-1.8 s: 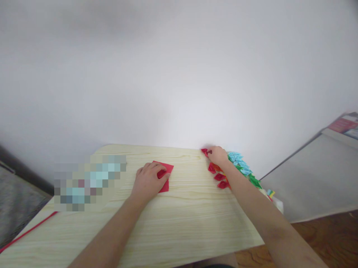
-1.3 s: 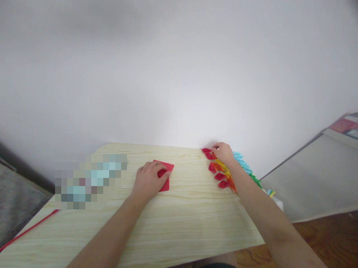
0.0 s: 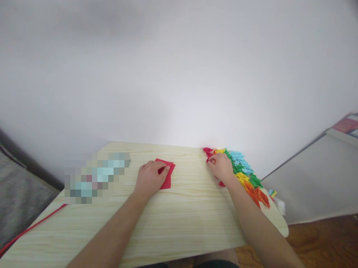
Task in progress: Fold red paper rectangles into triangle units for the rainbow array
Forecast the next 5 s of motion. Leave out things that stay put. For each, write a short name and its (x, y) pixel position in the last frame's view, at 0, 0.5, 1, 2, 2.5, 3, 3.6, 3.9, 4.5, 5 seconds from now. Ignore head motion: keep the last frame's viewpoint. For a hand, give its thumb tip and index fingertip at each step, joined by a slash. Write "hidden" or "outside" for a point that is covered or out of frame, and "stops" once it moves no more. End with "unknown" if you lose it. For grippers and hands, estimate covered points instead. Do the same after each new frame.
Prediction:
red paper sheet: (165, 170) (169, 163) (193, 213) (190, 222) (196, 211) (186, 234) (188, 229) (187, 228) stops
left hand: (168, 167)/(168, 169) (169, 164)/(169, 164) (192, 239)/(192, 217) (180, 231)/(182, 229) (179, 217)/(180, 199) (176, 245)/(183, 234) (173, 241)/(182, 238) (171, 244)/(181, 235) (169, 248)/(180, 233) (169, 248)/(180, 233)
right hand: (210, 161)/(208, 162) (187, 171)/(189, 156) (206, 220)/(202, 217) (202, 226)/(200, 216) (210, 220)/(209, 219) (203, 248)/(197, 251) (193, 227)/(190, 227) (189, 223)/(188, 224) stops

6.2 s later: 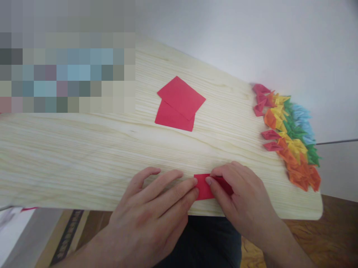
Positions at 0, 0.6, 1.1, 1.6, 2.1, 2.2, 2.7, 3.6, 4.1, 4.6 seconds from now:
red paper sheet: (208, 187) (208, 187) (213, 186) (215, 189) (216, 193) (216, 194) (219, 198) (217, 193) (217, 194) (213, 199)
left hand: (187, 205)/(204, 194) (188, 204)/(203, 195) (199, 193)/(204, 192) (201, 196)/(202, 195) (199, 200)/(201, 200) (200, 201)/(201, 202) (198, 204)/(202, 204) (192, 200)/(201, 200) (190, 203)/(202, 203) (191, 217)/(200, 217)
right hand: (212, 181)/(212, 183) (211, 180)/(213, 180) (212, 180)/(216, 166) (214, 181)/(217, 170) (215, 198)/(227, 177) (213, 200)/(226, 178) (233, 201)/(244, 180) (201, 223)/(204, 206) (203, 225)/(203, 207) (202, 223)/(197, 213)

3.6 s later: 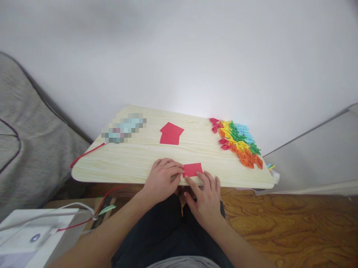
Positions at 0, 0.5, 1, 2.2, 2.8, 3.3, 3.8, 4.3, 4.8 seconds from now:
red paper sheet: (192, 170) (192, 169) (190, 172) (191, 87) (195, 86) (196, 83) (196, 83) (197, 83) (204, 85)
left hand: (180, 173)/(185, 174) (179, 174)/(185, 174) (179, 178)/(184, 180) (192, 77)/(190, 80) (194, 81)/(194, 83) (194, 79)/(196, 77) (197, 80)/(196, 81) (197, 82)/(195, 83) (206, 85)/(205, 86)
right hand: (188, 192)/(187, 177) (189, 191)/(186, 177) (189, 191)/(184, 182) (198, 84)/(197, 91) (202, 85)/(200, 88) (208, 84)/(207, 78) (207, 94)/(201, 89) (205, 95)/(200, 89) (212, 85)/(209, 86)

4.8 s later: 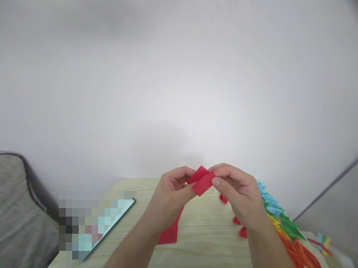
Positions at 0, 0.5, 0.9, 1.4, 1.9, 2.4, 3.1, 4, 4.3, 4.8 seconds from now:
red paper sheet: (202, 180) (203, 193) (205, 195) (206, 194) (207, 190) (208, 181) (210, 181) (211, 184) (207, 188) (206, 190)
left hand: (206, 183)/(205, 179) (202, 183)/(204, 182) (203, 184)/(206, 191) (202, 189)/(204, 190) (201, 188)/(203, 187) (200, 195)/(214, 186) (201, 195)/(217, 194) (200, 191)/(209, 187) (199, 187)/(203, 183) (199, 186)/(202, 184)
right hand: (213, 179)/(210, 181) (212, 188)/(211, 186) (215, 189)/(214, 187) (213, 190)/(213, 179) (213, 189)/(210, 185) (216, 182)/(215, 183) (223, 184)/(222, 180) (220, 182)/(216, 177) (216, 189)/(215, 181) (216, 185)/(214, 185)

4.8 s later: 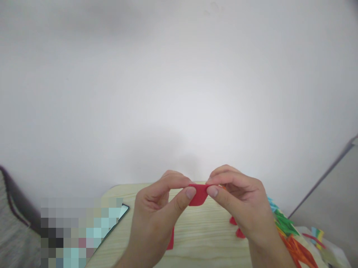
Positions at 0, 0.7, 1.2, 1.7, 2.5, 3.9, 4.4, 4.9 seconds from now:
red paper sheet: (199, 194) (199, 192) (197, 192) (195, 186) (192, 178) (204, 191) (193, 180) (191, 174)
left hand: (192, 191)/(195, 189) (195, 188)/(197, 188) (193, 186)/(194, 187) (189, 181)/(188, 181) (184, 176)/(182, 175) (195, 187)/(196, 179) (184, 178)/(183, 176) (186, 179)/(184, 174)
right hand: (209, 188)/(206, 189) (209, 185)/(210, 188) (204, 185)/(202, 186) (201, 185)/(199, 191) (198, 183)/(197, 191) (205, 180)/(205, 189) (209, 171)/(205, 166) (198, 188)/(191, 185)

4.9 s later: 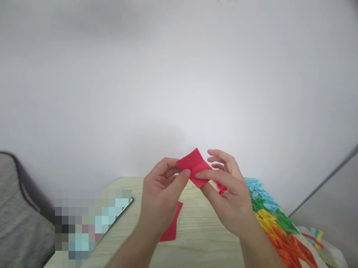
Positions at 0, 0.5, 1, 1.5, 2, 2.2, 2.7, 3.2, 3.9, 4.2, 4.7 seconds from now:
red paper sheet: (195, 167) (194, 171) (195, 172) (201, 176) (199, 175) (199, 176) (199, 176) (200, 175) (200, 175) (200, 177) (203, 169)
left hand: (191, 172)/(188, 167) (191, 176)/(188, 170) (198, 183)/(196, 172) (205, 185)/(202, 183) (204, 183)/(202, 180) (204, 182)/(204, 185) (206, 186)/(205, 185) (205, 184)/(205, 180) (203, 184)/(204, 182) (202, 186)/(206, 185) (205, 183)/(203, 188)
right hand: (203, 181)/(195, 178) (203, 187)/(196, 185) (205, 182)/(206, 180) (209, 176)/(216, 177) (207, 182)/(213, 181) (207, 181)/(213, 181) (207, 181)/(215, 180) (206, 181)/(216, 167) (206, 181)/(214, 168) (205, 182)/(205, 185) (208, 174)/(207, 174)

